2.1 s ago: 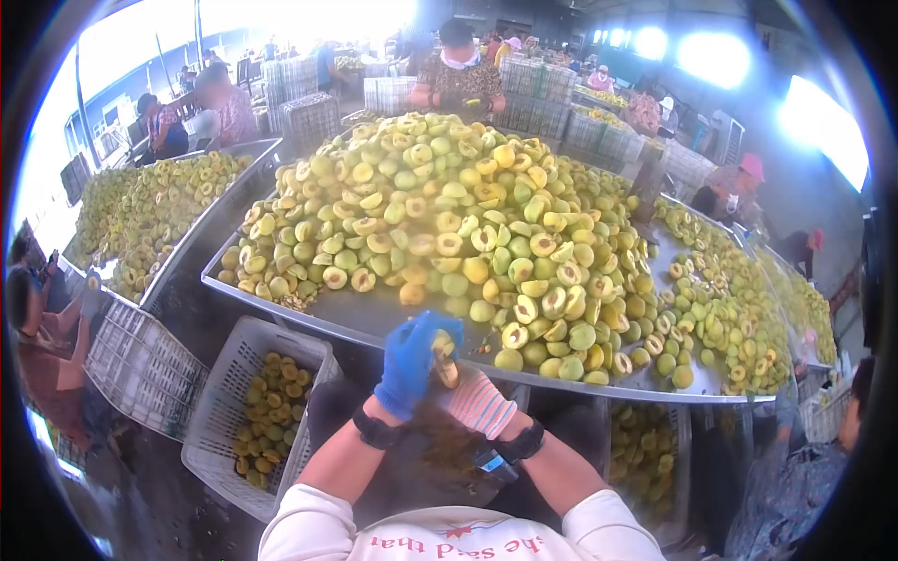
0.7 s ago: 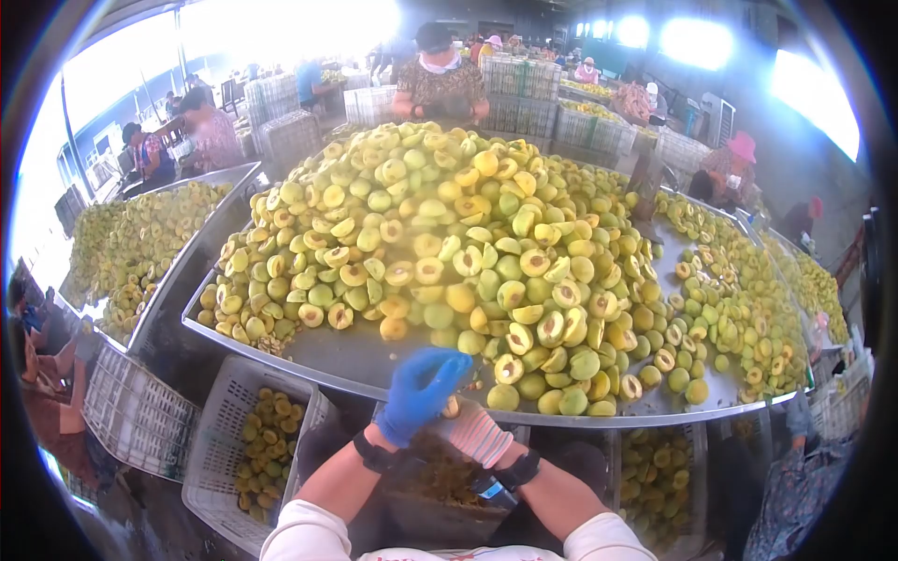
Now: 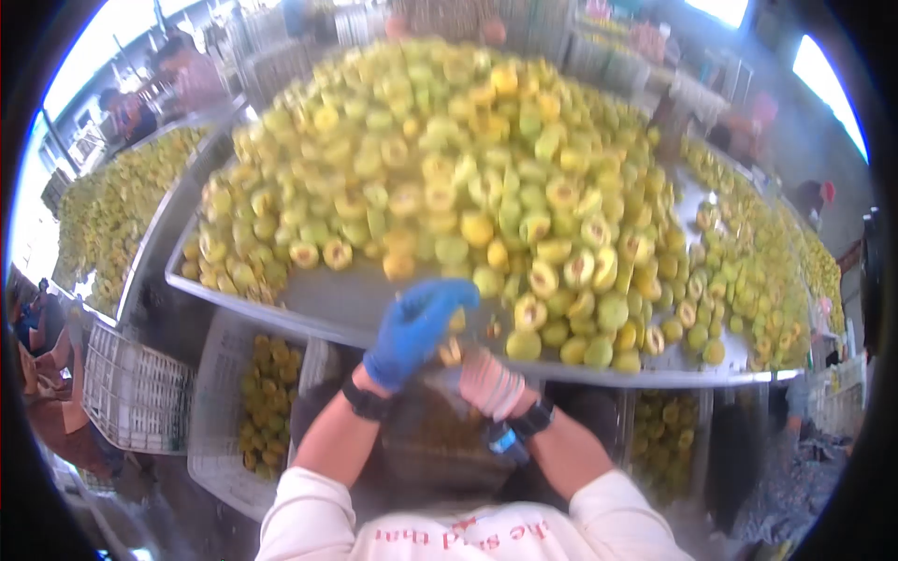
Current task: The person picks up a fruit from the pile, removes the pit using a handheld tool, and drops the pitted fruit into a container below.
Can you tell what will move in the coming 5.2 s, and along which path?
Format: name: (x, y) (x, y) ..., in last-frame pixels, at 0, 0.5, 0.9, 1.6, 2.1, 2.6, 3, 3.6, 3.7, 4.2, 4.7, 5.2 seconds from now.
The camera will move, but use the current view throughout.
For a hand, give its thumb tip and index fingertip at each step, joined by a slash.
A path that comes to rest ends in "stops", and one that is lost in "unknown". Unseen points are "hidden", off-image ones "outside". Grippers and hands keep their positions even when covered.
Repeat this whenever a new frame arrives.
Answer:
wooden-handled pitting tool: (450, 352) (453, 378) (468, 427) (507, 372) (451, 350) (434, 362) (447, 360) (464, 404) (462, 408) (529, 390) (510, 337) (469, 337)
yellow-green peach half: (456, 321) (449, 333) (307, 362) hidden hidden hidden hidden hidden hidden hidden hidden hidden
green peach half: (523, 345) (523, 345) (523, 345) (484, 308) (438, 332) (430, 340) (440, 337) (433, 349) (362, 352) hidden hidden hidden
yellow peach half with red pit: (529, 311) (529, 311) (529, 311) (529, 311) (529, 311) (529, 311) (529, 311) (529, 311) (529, 311) (530, 327) (502, 334) (455, 344)
left hand: (449, 294)/(466, 298) (452, 313)/(471, 314) (308, 333)/(311, 324) (477, 289)/(491, 283) (415, 291)/(458, 307) (417, 302)/(439, 327) (433, 319)/(454, 314) (415, 333)/(431, 294) (338, 326)/(356, 298) (519, 333)/(519, 306) (483, 334)/(493, 316) (444, 333)/(444, 298)
right hand: (430, 377)/(416, 366) (447, 416)/(446, 411) (481, 440)/(479, 430) (500, 400)/(494, 389) (457, 361)/(464, 350) (451, 373)/(451, 365) (429, 387)/(429, 391) (460, 438)/(458, 434) (483, 421)/(482, 415) (539, 398)/(543, 389) (478, 355)/(480, 337) (437, 351)/(440, 336)

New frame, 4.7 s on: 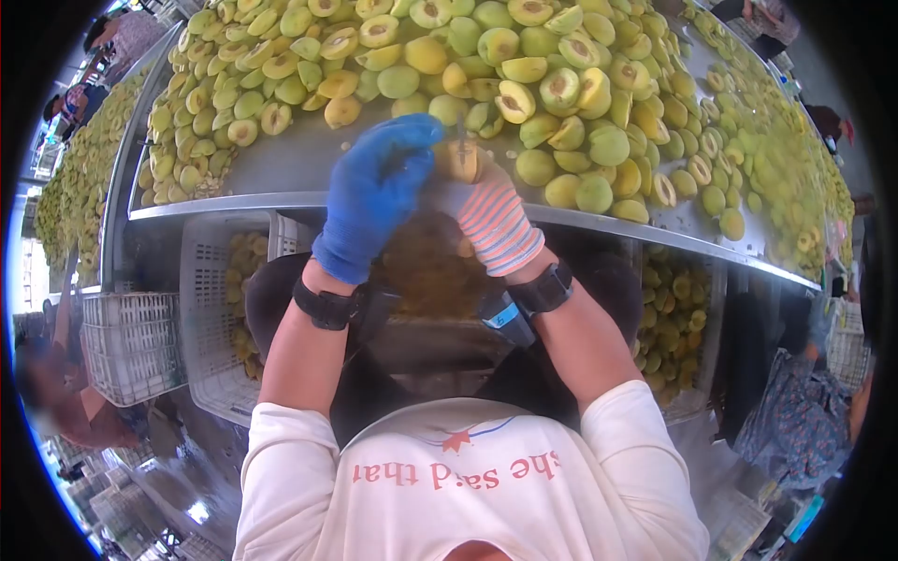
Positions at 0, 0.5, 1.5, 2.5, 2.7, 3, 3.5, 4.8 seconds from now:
wooden-handled pitting tool: (462, 160) (404, 163) (387, 212) (378, 224) (370, 230) (372, 242) (434, 270) (452, 306)
yellow peach half with red pit: (444, 155) (361, 162) (350, 171) (373, 190) (367, 200) (361, 207) (250, 229) hidden
left hand: (422, 157)/(431, 130) (351, 155)/(359, 116) (335, 133)/(382, 140) (367, 134)/(384, 167) (371, 142)/(386, 179) (371, 159)/(401, 169) (203, 193)/(251, 171) (498, 174)/(506, 156)
right hand: (418, 186)/(423, 164) (359, 185)/(370, 169) (379, 229)/(375, 217) (356, 264)/(364, 264) (354, 271)/(361, 270) (363, 284)/(372, 290) (432, 315)/(436, 303) (455, 343)/(452, 314)

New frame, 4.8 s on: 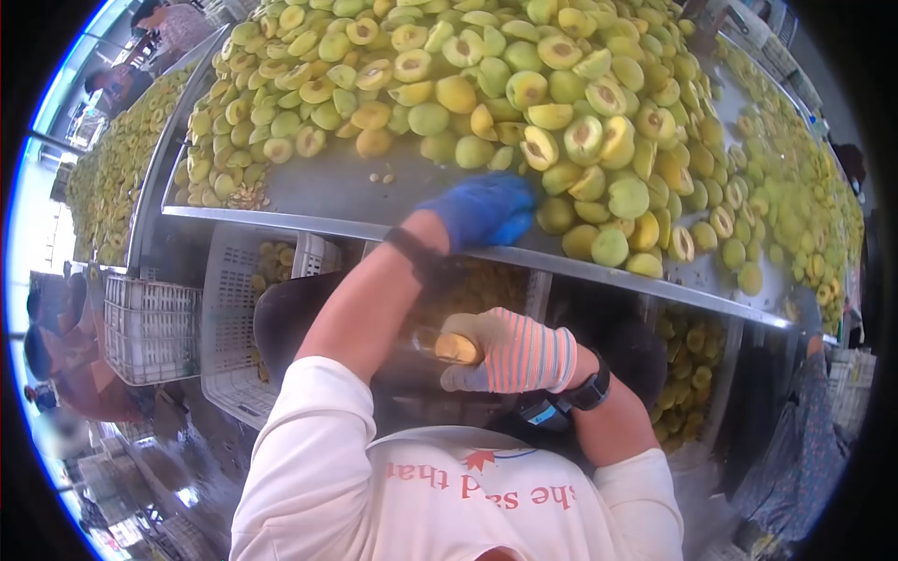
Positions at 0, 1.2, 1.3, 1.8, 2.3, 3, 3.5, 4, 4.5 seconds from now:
wooden-handled pitting tool: (453, 348) (431, 226) (437, 211) (422, 199) (432, 226) (417, 235) (399, 248) (395, 275) (445, 290)
orange-yellow peach half: (373, 142) (393, 191) (398, 188) (410, 204) (380, 204) (388, 217) (382, 217) (373, 228) (230, 317)
left hand: (517, 221)/(527, 203) (387, 186)/(395, 159) (392, 182)/(398, 155) (396, 202)/(408, 185) (401, 223)/(382, 169) (382, 205)/(397, 186) (367, 178)/(401, 194) (372, 194)/(407, 209) (325, 254)/(324, 220)
right hand: (451, 383)/(453, 355) (409, 241)/(425, 227) (410, 227)/(434, 210) (393, 224)/(393, 214) (424, 230)/(437, 221) (430, 245)/(438, 234) (383, 283)/(384, 287) (383, 312)/(392, 314) (458, 304)/(467, 290)

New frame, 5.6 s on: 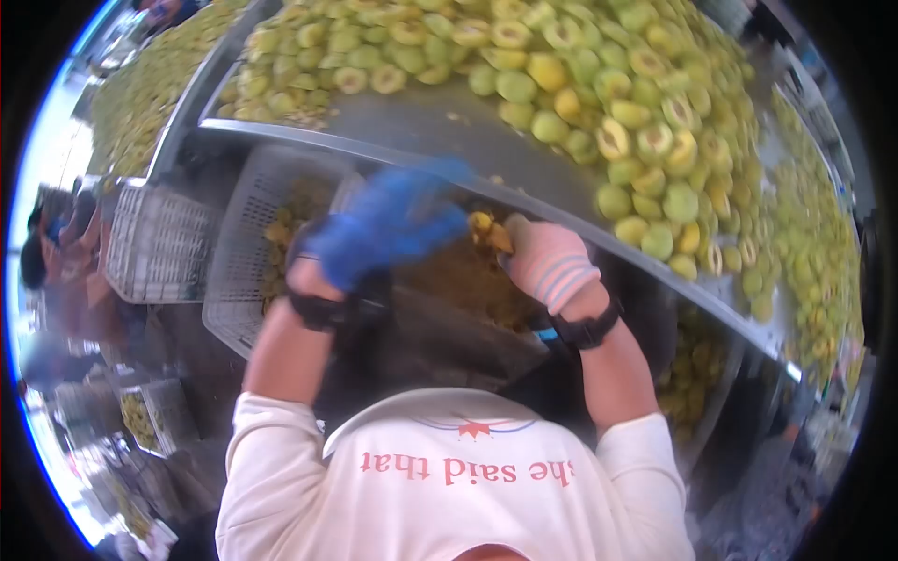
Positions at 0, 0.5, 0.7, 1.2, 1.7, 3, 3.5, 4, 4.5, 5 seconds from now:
wooden-handled pitting tool: (500, 240) (509, 248) (502, 251) (473, 246) (466, 178) (505, 203) (505, 208) (490, 207) (482, 216) (486, 244)
pale green peach half: (349, 80) (349, 80) (352, 87) (364, 115) (387, 172) (493, 168) (507, 164) (501, 174) (496, 181) (487, 188)
left hand: (451, 215)/(460, 180) (426, 132)/(430, 116) (355, 75)/(338, 59) (373, 107)/(366, 102) (403, 159)/(422, 154) (492, 150)/(513, 151) (509, 140)/(521, 148) (518, 125)/(521, 162) (516, 148)/(522, 171) (477, 132)/(514, 172)
right hand: (501, 249)/(511, 233) (511, 264)/(527, 246) (502, 265)/(516, 248) (464, 263)/(465, 244) (450, 213)/(439, 182) (518, 208)/(521, 202) (488, 229)/(484, 213) (458, 228)/(449, 205) (466, 249)/(457, 239) (474, 287)/(478, 284)

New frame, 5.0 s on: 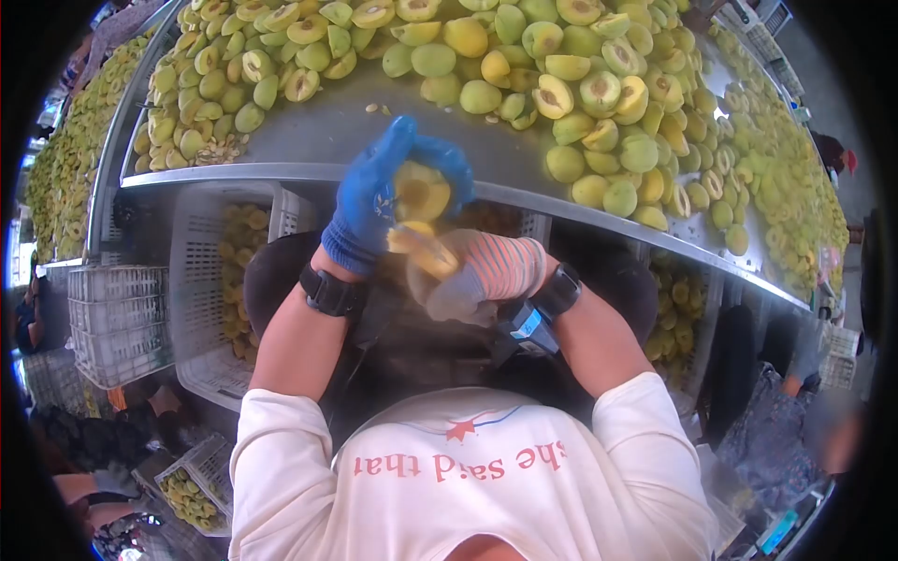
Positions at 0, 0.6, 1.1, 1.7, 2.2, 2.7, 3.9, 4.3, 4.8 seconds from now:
wooden-handled pitting tool: (434, 257) (448, 241) (433, 234) (410, 236) (409, 237) (414, 232) (441, 187) (421, 183) (434, 196)
small green peach half: (248, 118) (248, 118) (248, 118) (248, 118) (248, 118) hidden (438, 136) (411, 136) (425, 157)
left hand: (395, 129)/(448, 163) (423, 225)/(428, 199) (164, 141)/(150, 145) (177, 148)/(161, 136) (237, 124)/(228, 102) (261, 110)/(258, 99) (413, 90)/(455, 106) (390, 113)/(418, 112) (441, 102)/(460, 131)
right hand: (431, 310)/(435, 302) (448, 263)/(449, 233) (431, 253)/(443, 229) (402, 262)/(407, 231) (403, 254)/(407, 229) (409, 252)/(411, 223) (422, 213)/(410, 191) (395, 206)/(379, 195) (395, 220)/(393, 212)

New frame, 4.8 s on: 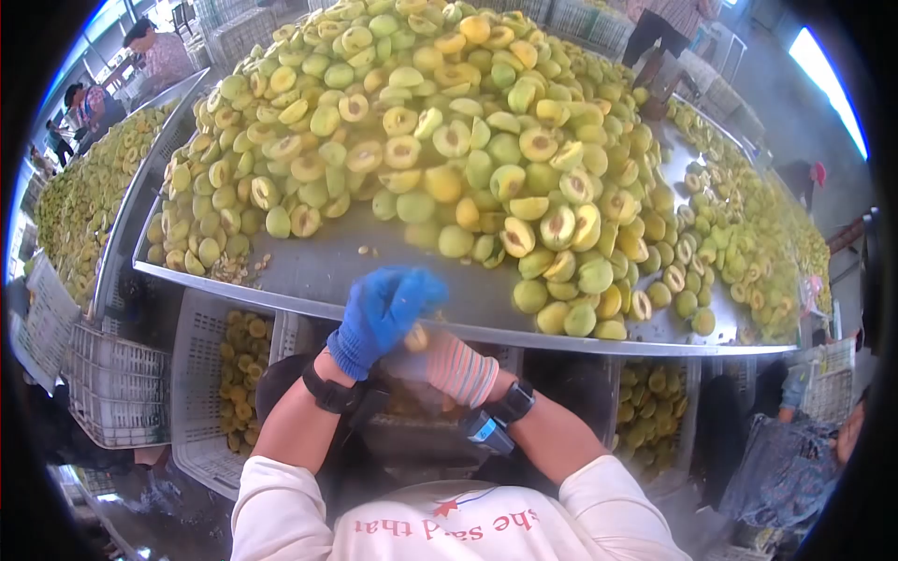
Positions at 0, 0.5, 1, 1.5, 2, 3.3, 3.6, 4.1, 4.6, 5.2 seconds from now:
wooden-handled pitting tool: (415, 338) (415, 356) (443, 375) (447, 366) (430, 380) (408, 331) (403, 334) (406, 327) (402, 349) (429, 387)
small green peach half: (406, 311) (419, 333) (227, 354) hidden hidden hidden hidden hidden hidden hidden
yellow-green peach half with brown pit: (305, 220) (305, 220) (305, 220) (305, 220) (305, 220) (386, 305) (381, 308) (391, 305) (397, 318) (292, 348)
left hand: (417, 271)/(434, 291) (427, 291)/(439, 318) (220, 341)/(213, 320) (448, 354)/(451, 349) (285, 217)/(276, 205) (397, 295)/(398, 277) (377, 287)/(393, 278) (398, 296)/(402, 275) (396, 287)/(414, 279) (242, 305)/(290, 298)
right hand: (384, 358)/(382, 350) (403, 384)/(412, 385) (436, 414)/(424, 403) (438, 384)/(436, 366) (428, 397)/(437, 373) (402, 349)/(403, 327) (397, 356)/(392, 336) (407, 345)/(407, 323) (386, 374)/(390, 372) (443, 403)/(441, 392)

